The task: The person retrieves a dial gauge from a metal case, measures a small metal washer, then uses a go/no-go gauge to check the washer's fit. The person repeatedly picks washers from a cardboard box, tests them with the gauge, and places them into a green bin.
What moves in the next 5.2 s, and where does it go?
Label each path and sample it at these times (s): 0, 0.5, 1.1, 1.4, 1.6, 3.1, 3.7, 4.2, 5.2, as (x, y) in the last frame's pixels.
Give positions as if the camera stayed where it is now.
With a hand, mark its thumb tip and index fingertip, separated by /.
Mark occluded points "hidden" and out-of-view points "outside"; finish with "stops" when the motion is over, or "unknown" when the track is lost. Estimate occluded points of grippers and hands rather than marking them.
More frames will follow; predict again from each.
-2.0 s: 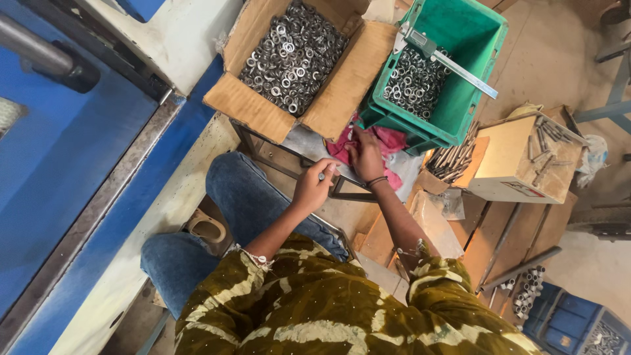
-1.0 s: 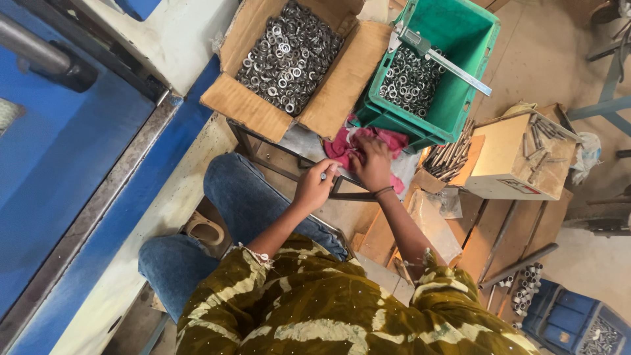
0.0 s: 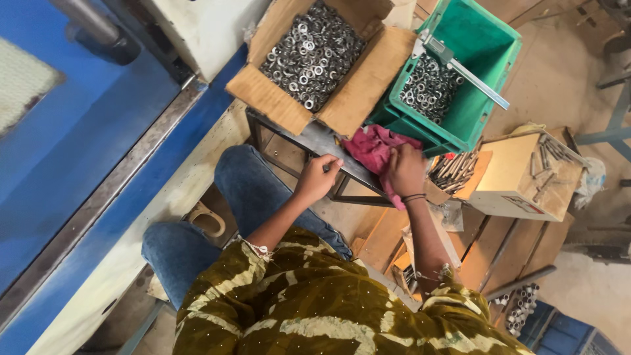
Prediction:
small metal washer: hidden (362, 153) (226, 195) (139, 303) (129, 344) (100, 347) (152, 311) (175, 309) (180, 318)
cylindrical metal go/no-go plug gauge: (326, 168) (323, 167) (211, 213) (142, 325) (152, 349) (175, 272) (205, 266) (223, 273) (199, 303)
left hand: (341, 162)/(340, 167) (343, 172)/(340, 149) (229, 202)/(221, 191) (147, 305)/(135, 293) (128, 353)/(121, 338) (107, 352)/(96, 337) (160, 317)/(151, 308) (184, 314)/(173, 301) (186, 324)/(177, 311)
right hand: (394, 151)/(398, 152) (370, 155)/(364, 155) (245, 186)/(233, 190) (191, 307)/(156, 301) (184, 336)/(160, 337) (185, 281)/(174, 272) (211, 275)/(208, 273) (225, 282)/(216, 272) (203, 310)/(193, 300)

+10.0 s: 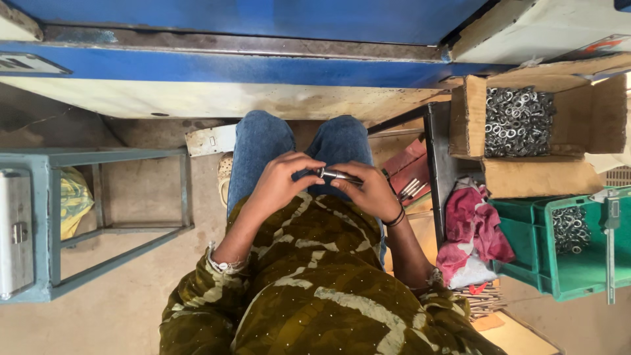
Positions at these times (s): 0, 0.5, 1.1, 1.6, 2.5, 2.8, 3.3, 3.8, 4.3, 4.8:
left hand: (321, 182)/(322, 165) (319, 184)/(320, 168) (318, 183)/(318, 168) (316, 187)/(319, 169) (321, 188)/(319, 173) (316, 185)/(321, 164) (325, 182)/(328, 169) (314, 166)/(332, 169) (319, 169)/(328, 171) (322, 171)/(330, 175)
right hand: (332, 184)/(331, 169) (330, 186)/(327, 170) (326, 184)/(322, 170) (328, 189)/(324, 179) (329, 189)/(323, 180) (336, 184)/(338, 171) (337, 182)/(340, 173) (334, 177)/(343, 172) (335, 182)/(339, 176) (341, 183)/(345, 177)

